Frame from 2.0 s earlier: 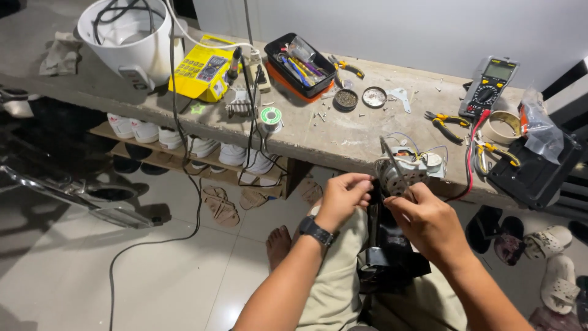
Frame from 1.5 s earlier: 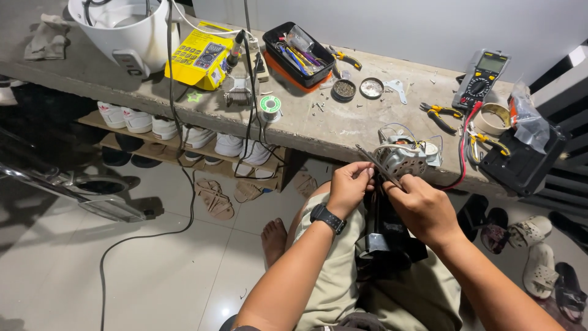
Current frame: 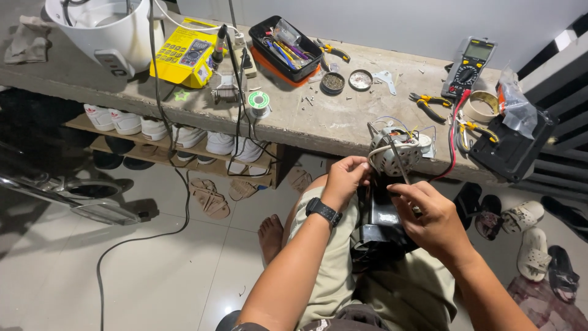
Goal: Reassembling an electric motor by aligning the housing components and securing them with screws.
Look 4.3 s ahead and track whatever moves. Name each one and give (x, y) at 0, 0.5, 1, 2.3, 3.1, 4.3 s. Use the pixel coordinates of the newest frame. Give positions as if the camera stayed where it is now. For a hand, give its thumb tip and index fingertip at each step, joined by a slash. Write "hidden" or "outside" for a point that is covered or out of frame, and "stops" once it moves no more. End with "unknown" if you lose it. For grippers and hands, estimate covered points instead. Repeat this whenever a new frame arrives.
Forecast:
screwdriver with yellow and black handle: (409, 188) (423, 210) (432, 229) (433, 242) (433, 232) (442, 229)
left hand: (366, 165)/(369, 160) (367, 157)/(367, 153) (372, 161)/(375, 157) (374, 159)/(375, 158) (385, 169)/(379, 157) (387, 167)/(379, 158)
right hand: (397, 197)/(389, 190) (406, 210)/(403, 188) (428, 230)/(423, 192) (427, 232)/(415, 208) (427, 229)/(415, 205) (436, 218)/(419, 200)

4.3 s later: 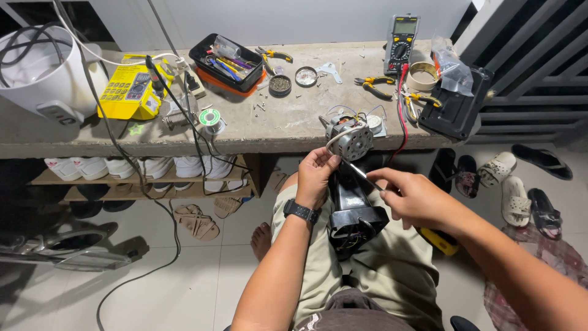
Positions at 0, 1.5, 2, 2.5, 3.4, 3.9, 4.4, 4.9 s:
screwdriver with yellow and black handle: (395, 202) (402, 197) (403, 196) (394, 186) (389, 176) (383, 176) (379, 175) (380, 183)
left hand: (340, 156)/(332, 149) (326, 152)/(331, 152) (323, 153)/(329, 155) (324, 152)/(328, 156) (327, 158)/(327, 156) (328, 161)/(327, 161) (327, 160)/(327, 160) (323, 160)/(323, 159)
right hand: (387, 193)/(371, 180) (375, 179)/(376, 188) (373, 180)/(375, 185) (370, 180)/(373, 176) (376, 176)/(375, 171) (378, 174)/(378, 176) (370, 175)/(375, 174) (371, 183)/(372, 179)

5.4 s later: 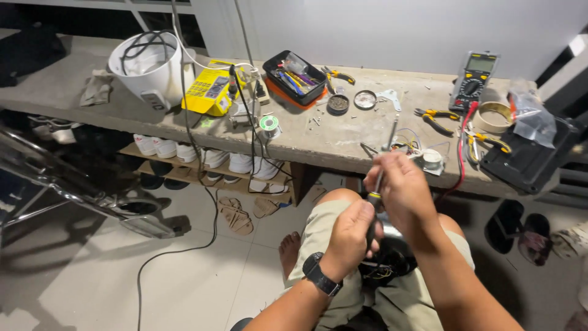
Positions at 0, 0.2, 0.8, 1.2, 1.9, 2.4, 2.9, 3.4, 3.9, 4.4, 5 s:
screwdriver with yellow and black handle: (378, 188) (362, 183) (375, 184) (369, 188) (371, 193) (369, 191) (368, 191) (368, 191) (366, 191) (384, 175) (458, 196)
left hand: (365, 206)/(377, 214) (342, 193)/(361, 194) (308, 123)/(312, 120) (311, 121)/(308, 123) (312, 123)/(318, 121) (306, 123)/(312, 123) (309, 125)/(313, 126) (309, 122)/(307, 126) (303, 125)/(306, 126) (351, 138)/(352, 143) (372, 187)/(377, 187)
right hand: (384, 159)/(376, 163) (367, 177)/(354, 182) (375, 180)/(361, 178) (367, 186)/(355, 184) (367, 191)/(355, 189) (366, 190)/(355, 189) (363, 189)/(353, 187) (363, 188)/(353, 187) (361, 187)/(351, 187) (367, 173)/(365, 165) (431, 190)/(430, 187)

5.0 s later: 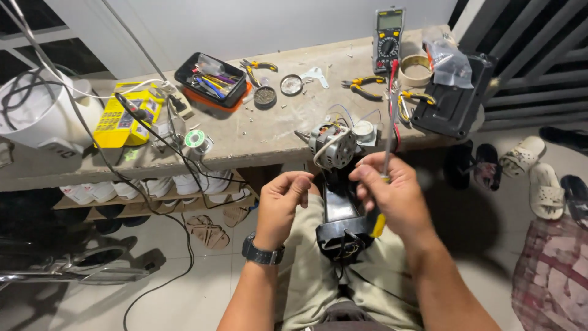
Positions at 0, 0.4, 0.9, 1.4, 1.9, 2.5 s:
screwdriver with yellow and black handle: (386, 165) (394, 157) (374, 144) (353, 158) (360, 155) (372, 144)
silver fan motor on black plastic stand: (333, 146) (333, 146) (335, 141) (314, 156) (324, 151) (325, 146)
small silver screw: hidden (367, 160) (357, 147) (337, 159) (343, 158) (347, 149)
left hand: (306, 177)/(312, 176) (302, 176)/(303, 170) (298, 170)/(301, 165) (299, 165)/(301, 162) (302, 168)/(308, 166) (315, 173)/(318, 169)
right hand: (360, 166)/(360, 163) (372, 162)/(372, 159) (362, 151)/(353, 129) (344, 165)/(331, 147) (349, 163)/(342, 139) (348, 150)/(352, 149)

